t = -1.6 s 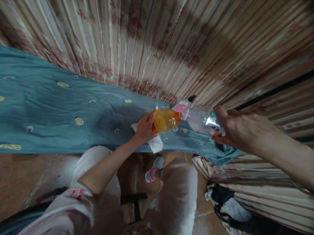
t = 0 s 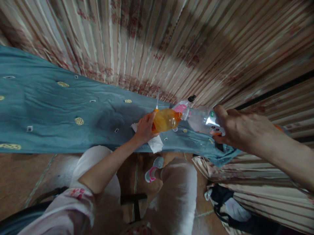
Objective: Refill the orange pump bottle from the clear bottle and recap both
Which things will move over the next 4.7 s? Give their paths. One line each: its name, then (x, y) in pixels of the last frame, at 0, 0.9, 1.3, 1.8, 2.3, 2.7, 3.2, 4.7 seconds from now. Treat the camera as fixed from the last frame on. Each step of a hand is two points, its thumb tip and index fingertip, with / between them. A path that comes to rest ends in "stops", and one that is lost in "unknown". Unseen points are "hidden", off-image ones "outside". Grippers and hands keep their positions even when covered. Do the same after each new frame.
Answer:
clear bottle with orange label: (224, 126) (226, 125) (226, 125) (227, 125) (228, 125) (228, 125) (229, 124) (231, 123)

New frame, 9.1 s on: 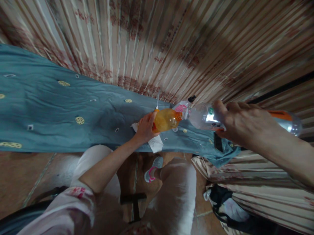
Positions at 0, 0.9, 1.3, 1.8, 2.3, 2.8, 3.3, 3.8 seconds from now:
clear bottle with orange label: (235, 120) (236, 119) (236, 119) (237, 119) (238, 118) (239, 117) (240, 116) (241, 115)
right hand: (218, 126)/(219, 110) (219, 125)/(219, 109) (218, 124)/(219, 108) (219, 122)/(219, 108) (219, 121)/(218, 107) (220, 118)/(219, 108) (220, 118)/(220, 108) (220, 115)/(219, 106)

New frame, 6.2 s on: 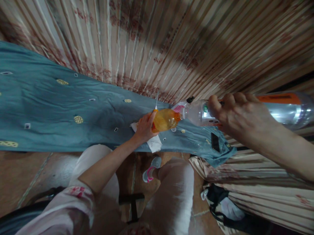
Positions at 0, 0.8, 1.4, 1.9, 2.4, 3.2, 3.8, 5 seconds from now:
clear bottle with orange label: (240, 112) (241, 110) (242, 108) (243, 106) (243, 105) (243, 102) (242, 99) (201, 122)
right hand: (223, 108)/(216, 103) (220, 107)/(215, 101) (221, 106)/(215, 101) (219, 104)/(213, 99) (219, 104)/(214, 100) (218, 103)/(213, 98) (219, 100)/(210, 95) (199, 129)/(202, 114)

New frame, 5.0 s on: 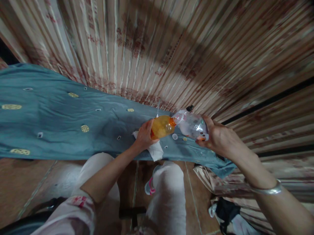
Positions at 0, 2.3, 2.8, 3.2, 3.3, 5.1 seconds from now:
orange translucent bottle: (161, 128) hidden hidden (151, 125) stops
clear bottle with orange label: (201, 130) (171, 154) (171, 156) (172, 157) (172, 157) (131, 106)
right hand: (199, 137)/(202, 122) (168, 153)/(173, 149) (167, 154)/(173, 150) (167, 156)/(173, 149) (167, 157)/(173, 148) (156, 155)/(164, 141)

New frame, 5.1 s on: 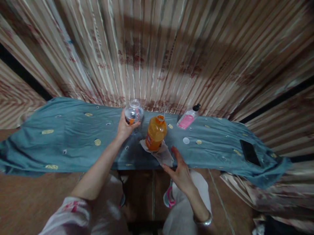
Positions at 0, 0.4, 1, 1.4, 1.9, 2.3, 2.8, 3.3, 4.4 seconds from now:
left hand: (140, 123)/(128, 109) (138, 125)/(126, 111) (138, 125)/(126, 110) (135, 126)/(119, 111) (162, 146)/(145, 119) (164, 144)/(147, 118) (166, 141)/(149, 116) stops
right hand: (164, 164)/(172, 147) (169, 158)/(178, 145) (179, 151)/(188, 140) (182, 145)/(191, 136) (183, 143)/(188, 138) (184, 142)/(186, 140) (180, 143)/(182, 139) (180, 143)/(181, 138) (161, 131)/(164, 132)

